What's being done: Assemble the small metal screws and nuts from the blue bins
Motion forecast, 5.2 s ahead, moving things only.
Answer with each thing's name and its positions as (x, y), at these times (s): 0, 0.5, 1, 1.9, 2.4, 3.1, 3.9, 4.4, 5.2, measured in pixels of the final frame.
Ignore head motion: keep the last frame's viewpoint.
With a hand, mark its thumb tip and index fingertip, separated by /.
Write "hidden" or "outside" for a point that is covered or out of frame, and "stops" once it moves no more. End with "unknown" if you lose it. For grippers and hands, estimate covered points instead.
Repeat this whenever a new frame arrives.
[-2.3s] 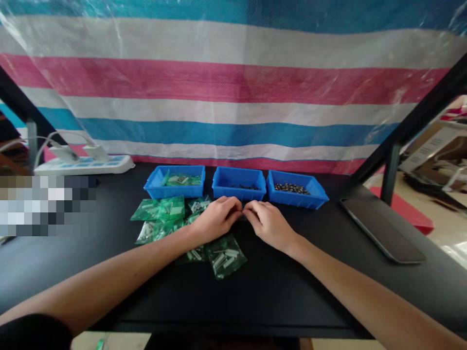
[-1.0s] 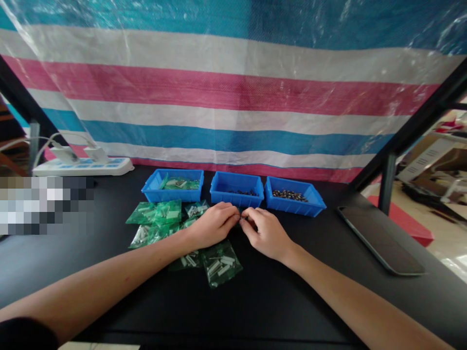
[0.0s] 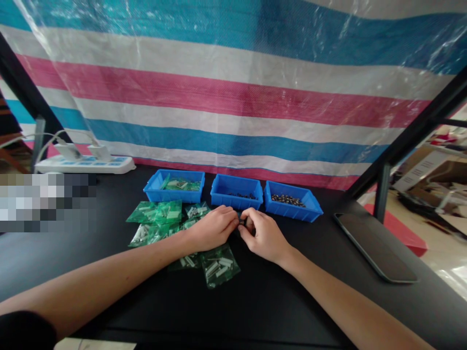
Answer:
left hand: (238, 219)/(235, 228) (237, 214)/(234, 223) (237, 218)/(236, 224) (236, 221)/(236, 225) (233, 213)/(232, 220) (225, 214)/(226, 216) (236, 224)/(234, 220) (240, 224)/(236, 223) (237, 224)/(235, 222)
right hand: (242, 226)/(241, 222) (244, 222)/(244, 225) (242, 223)/(242, 226) (242, 220)/(243, 226) (243, 221)/(242, 222) (240, 226)/(241, 230) (242, 224)/(239, 228) (243, 223)/(246, 235) (239, 227)/(241, 233)

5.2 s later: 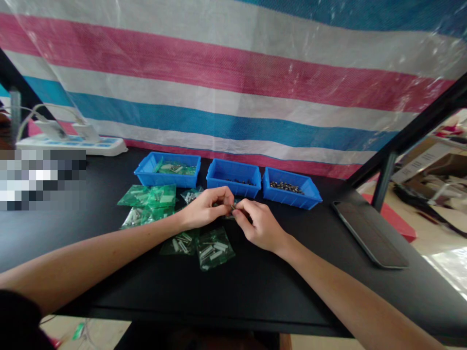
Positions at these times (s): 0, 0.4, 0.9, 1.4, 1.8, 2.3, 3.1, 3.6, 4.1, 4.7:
right hand: (234, 212)/(237, 218) (234, 210)/(235, 214) (237, 207)/(236, 215) (237, 207)/(236, 212) (237, 209)/(236, 207) (238, 207)/(238, 210) (236, 211)/(236, 209) stops

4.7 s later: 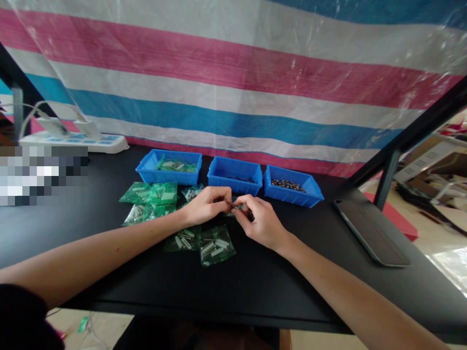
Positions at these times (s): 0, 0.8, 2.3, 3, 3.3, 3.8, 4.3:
left hand: (229, 206)/(227, 210) (227, 204)/(227, 210) (230, 204)/(229, 212) (229, 204)/(229, 214) (229, 204)/(228, 214) (229, 204)/(230, 211) (237, 201)/(235, 201)
right hand: (235, 210)/(234, 208) (234, 210)/(234, 208) (236, 208)/(236, 206) (235, 210)/(234, 209) (235, 210)/(234, 208) (238, 207)/(236, 207) (241, 203)/(238, 207)

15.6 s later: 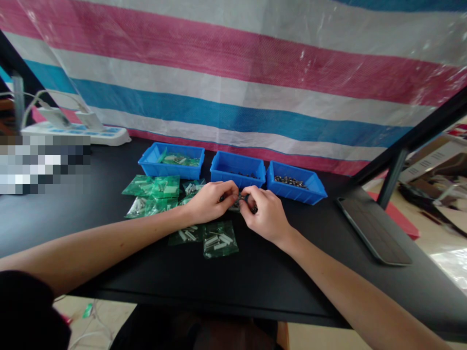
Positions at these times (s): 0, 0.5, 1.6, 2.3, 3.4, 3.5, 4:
small metal screw and nut assembly: (242, 196) (242, 197) (242, 194) (243, 194) (313, 157) (315, 158) (308, 165)
left hand: (232, 197)/(235, 200) (234, 196)/(236, 198) (236, 194)/(238, 191) (236, 194)/(236, 196) (233, 187)/(234, 191) (233, 189)/(234, 194) (235, 195)/(236, 198)
right hand: (243, 201)/(241, 199) (241, 200)/(241, 197) (242, 197)/(241, 195) (242, 198)/(242, 195) (313, 160)/(312, 160) (315, 160)/(314, 160) (308, 166)/(310, 169)

